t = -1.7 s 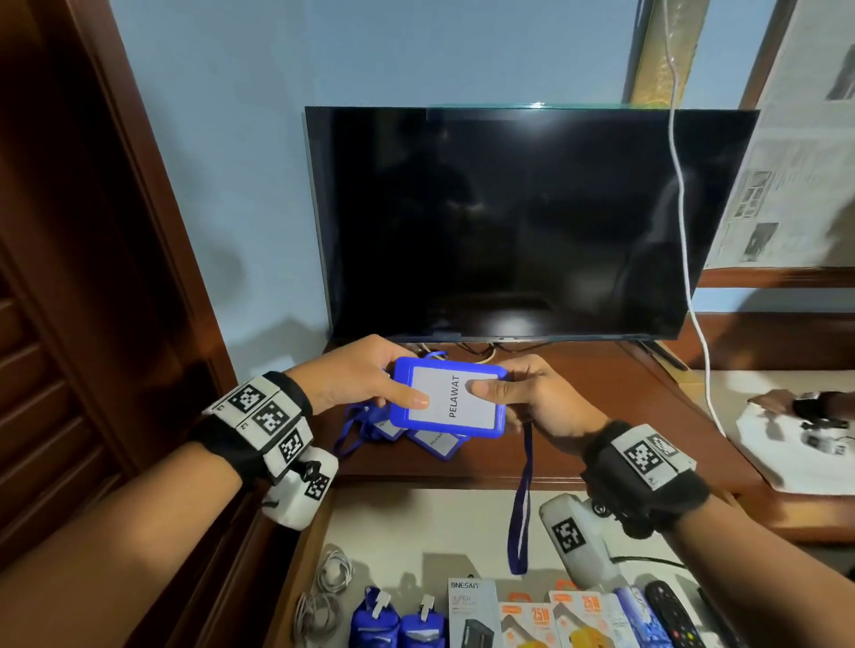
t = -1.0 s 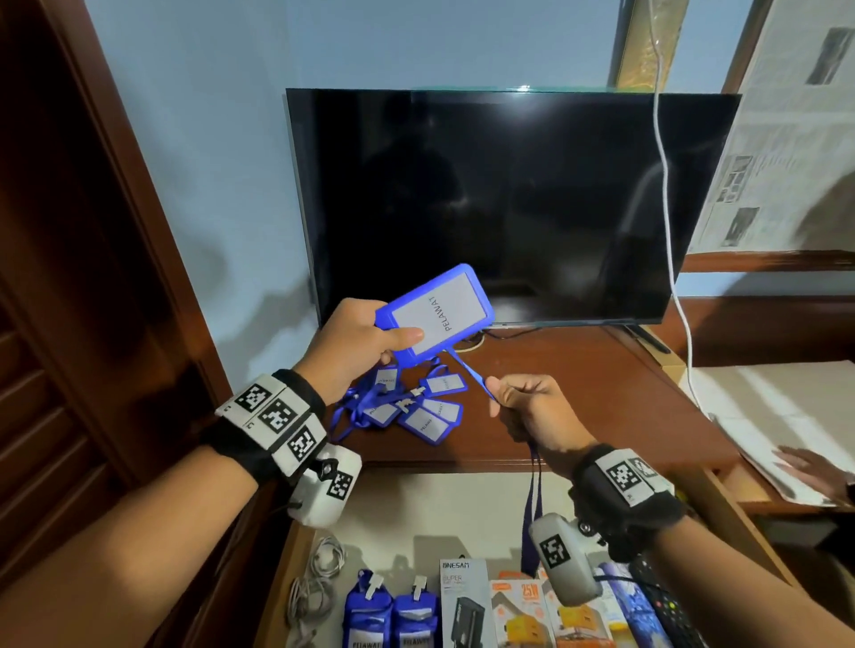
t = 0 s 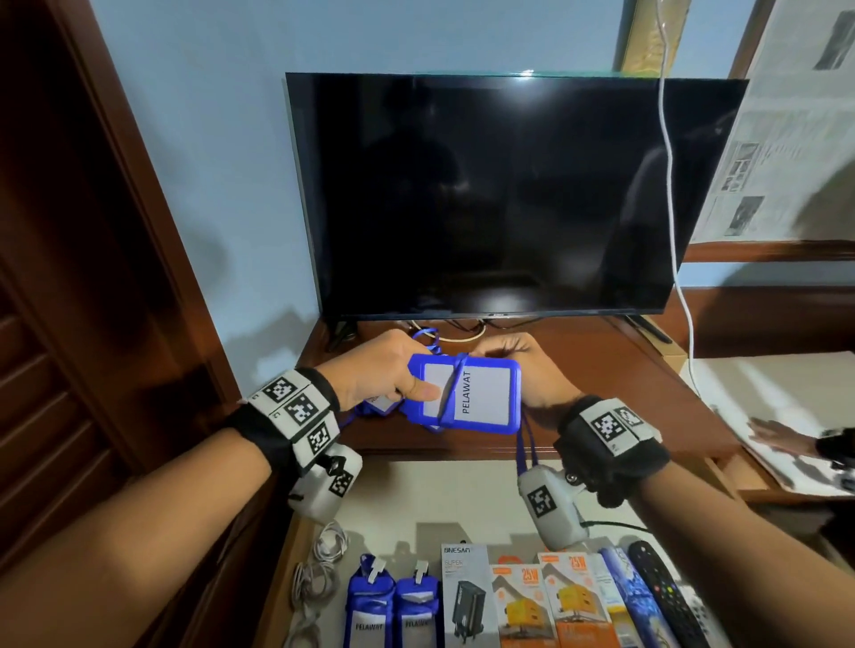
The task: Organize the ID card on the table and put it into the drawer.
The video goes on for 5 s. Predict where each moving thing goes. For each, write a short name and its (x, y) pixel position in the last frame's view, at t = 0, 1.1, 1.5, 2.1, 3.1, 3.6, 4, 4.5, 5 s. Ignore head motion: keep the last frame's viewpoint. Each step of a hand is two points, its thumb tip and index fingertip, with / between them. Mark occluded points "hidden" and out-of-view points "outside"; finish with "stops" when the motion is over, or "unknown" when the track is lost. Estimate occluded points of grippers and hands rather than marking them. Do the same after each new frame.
blue ID card holder with lanyard: (465, 393) (431, 396) (453, 462) (458, 371) (400, 530) (417, 574) (419, 565) stops
blue ID card holder with lanyard: (428, 411) (428, 411) (428, 411) (428, 411) (424, 404) (430, 421) (432, 428) (441, 426) (450, 378)
left hand: (431, 397)/(422, 391) (426, 400)/(418, 399) (438, 454)/(426, 443) (432, 365)/(444, 361) (411, 549)/(402, 548) (431, 596)/(430, 584) (441, 552)/(439, 532) (409, 438)/(408, 447) (412, 352)/(415, 349)
right hand: (473, 364)/(471, 375) (443, 406)/(456, 428) (455, 414)/(471, 433) (453, 398)/(454, 393) (422, 443)/(431, 412) (437, 459)/(441, 427) (443, 459)/(446, 439) (448, 425)/(451, 427) (462, 373)/(464, 376)

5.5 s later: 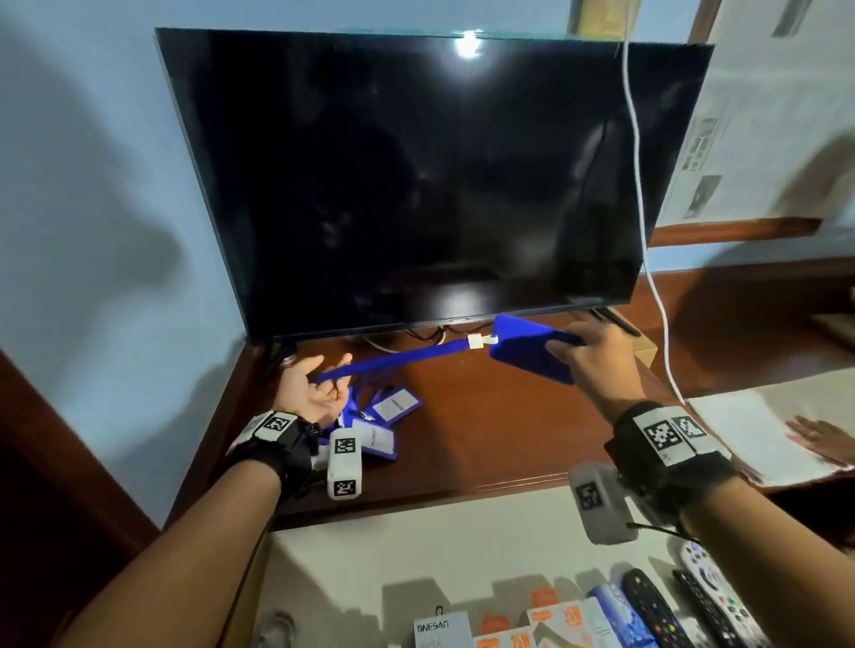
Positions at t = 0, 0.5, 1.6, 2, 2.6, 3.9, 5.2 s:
blue ID card holder with lanyard: (534, 349) (581, 336) (378, 357) (390, 410) (384, 365) (404, 350) (409, 373)
left hand: (329, 358)/(338, 366) (316, 307)/(324, 303) (367, 338)/(380, 330) (395, 379)/(416, 352) (368, 342)/(372, 324) (394, 327)/(399, 305) (383, 356)/(382, 351)
right hand: (551, 343)/(553, 352) (595, 328)/(591, 338) (394, 377)/(388, 348) (381, 364)/(392, 324) (394, 385)/(389, 385) (409, 348)/(399, 360) (426, 360)/(416, 370)

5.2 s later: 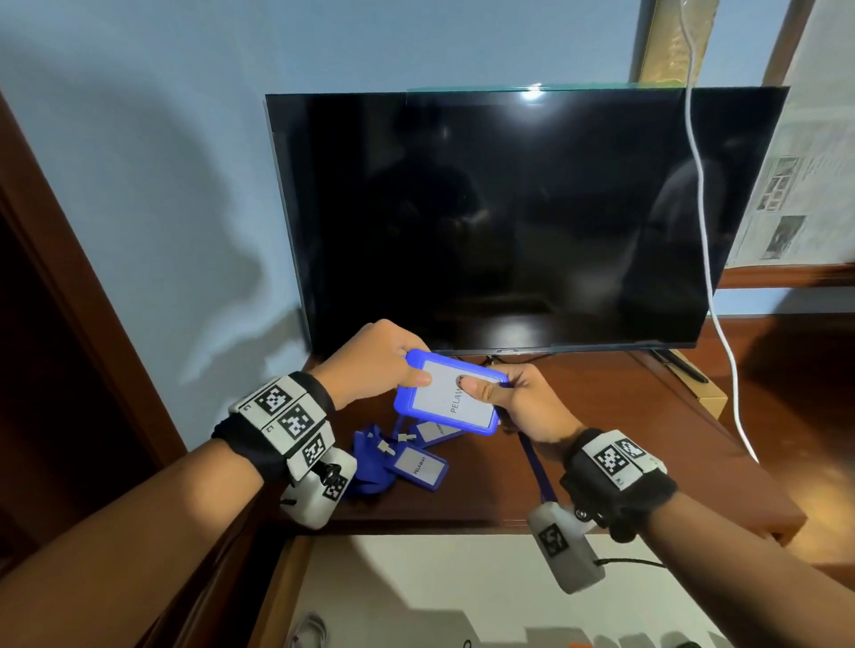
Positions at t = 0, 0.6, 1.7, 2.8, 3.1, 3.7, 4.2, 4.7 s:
blue ID card holder with lanyard: (452, 393) (441, 335) (479, 386) (475, 439) (468, 517) (523, 436) (453, 452) (368, 580)
left hand: (428, 375)/(428, 370) (408, 337)/(416, 331) (440, 374)/(444, 377) (447, 423)/(443, 421) (436, 491)/(438, 481) (471, 432)/(477, 420) (403, 460)/(413, 454) (360, 568)/(357, 565)
right hand: (467, 383)/(458, 391) (450, 408)/(461, 428) (476, 391)/(481, 402) (465, 399)/(480, 421) (460, 440)/(483, 464) (477, 457)/(493, 435) (427, 458)/(413, 470) (421, 480)/(420, 471)

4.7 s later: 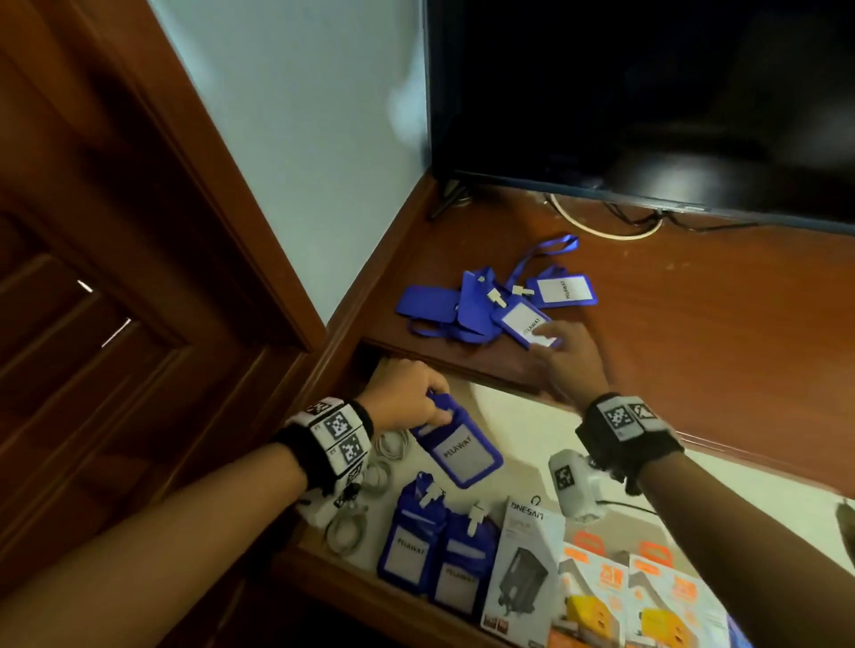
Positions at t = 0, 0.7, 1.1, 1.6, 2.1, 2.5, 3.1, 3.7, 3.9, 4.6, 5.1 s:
blue ID card holder with lanyard: (458, 446) (392, 535) (433, 606) stops
blue ID card holder with lanyard: (526, 323) (556, 363) (586, 386) (645, 318) (753, 239) outside outside (804, 244) (817, 246) (695, 330) (748, 345)
left hand: (449, 417)/(447, 413) (420, 522)/(417, 514) (471, 487)/(476, 460) (584, 355)/(551, 362) (616, 261)/(594, 231) (564, 260)/(548, 277) (618, 87)/(620, 95) (612, 247)/(618, 258) (668, 188)/(668, 218) (697, 295)/(713, 291) (763, 295)/(772, 242)
right hand: (532, 347)/(533, 337) (559, 420)/(569, 377) (616, 436)/(607, 421) (666, 341)/(656, 340) (807, 286)/(796, 267) outside outside (849, 251)/(850, 257) (830, 272)/(817, 269) (729, 339)/(716, 302) (783, 312)/(737, 282)

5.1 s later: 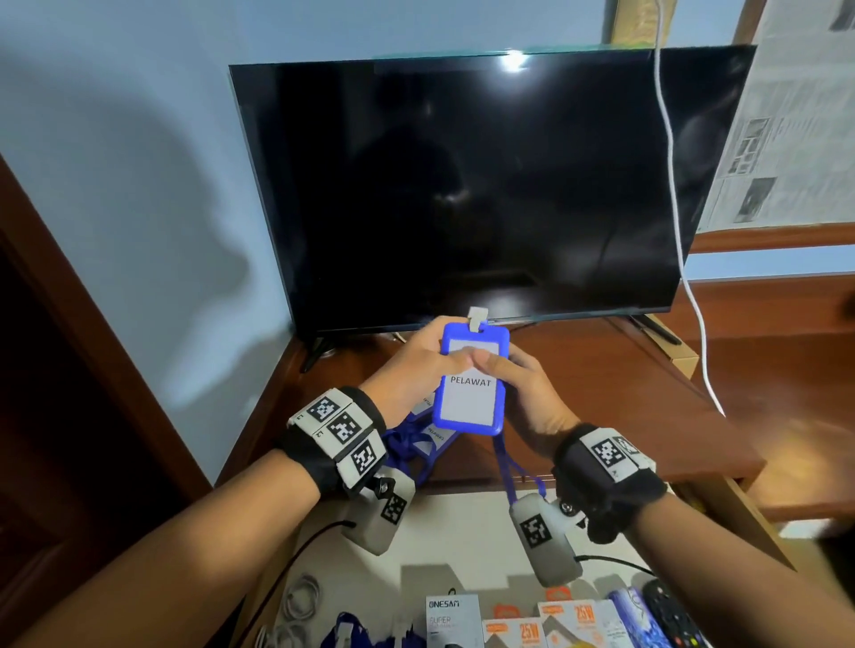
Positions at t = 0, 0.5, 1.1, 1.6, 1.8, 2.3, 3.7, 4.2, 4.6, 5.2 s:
blue ID card holder with lanyard: (472, 378) (456, 363) (455, 405) (454, 446) (454, 463) (414, 444) (425, 449) (429, 476) (428, 605) (454, 517)
left hand: (474, 353)/(473, 328) (438, 349)/(434, 332) (422, 418)/(422, 409) (432, 462)/(426, 461) (433, 472)/(425, 465) (407, 452)/(390, 453) (392, 457)/(403, 455) (404, 476)/(403, 474) (404, 587)/(400, 590) (410, 517)/(423, 499)
right hand: (476, 357)/(462, 350) (465, 371)/(461, 395) (472, 396)/(478, 407) (464, 435)/(482, 451) (466, 453)/(483, 472) (468, 484)/(486, 512) (418, 489)/(434, 512) (420, 501)/(430, 529) (432, 525)/(454, 550) (436, 519)/(439, 520)

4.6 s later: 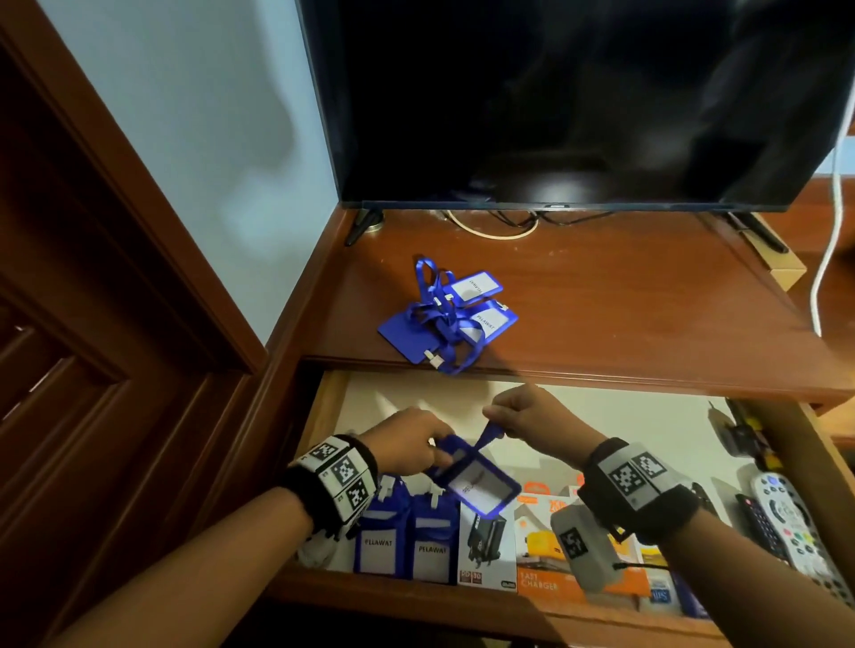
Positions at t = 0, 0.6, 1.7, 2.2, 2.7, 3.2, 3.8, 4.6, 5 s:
blue ID card holder with lanyard: (476, 478) (516, 405) (428, 517) (427, 528) (438, 517) stops
blue ID card holder with lanyard: (486, 322) (486, 322) (482, 323) (514, 353) (532, 363) (674, 326) (797, 262) (846, 134) (726, 211)
blue ID card holder with lanyard: (407, 335) (407, 335) (407, 335) (407, 335) (402, 322) (400, 309) (394, 313) (401, 317) (401, 317)
blue ID card holder with lanyard: (473, 287) (473, 287) (473, 287) (473, 287) (473, 287) (480, 277) (544, 282) (460, 285) (506, 269)
left hand: (448, 458)/(444, 460) (463, 398)/(477, 383) (434, 489)/(419, 488) (447, 513)/(446, 489) (454, 362)/(438, 327) (445, 344)/(426, 313) (458, 333)/(435, 302) (502, 339)/(478, 299) (616, 254)/(610, 296)
right hand: (483, 408)/(505, 434) (492, 404)/(493, 405) (495, 363)/(497, 319) (520, 398)/(531, 357) (551, 395)/(555, 370) (674, 333)/(666, 335) (792, 279)/(779, 287) (846, 148)/(822, 159) (733, 226)/(713, 235)

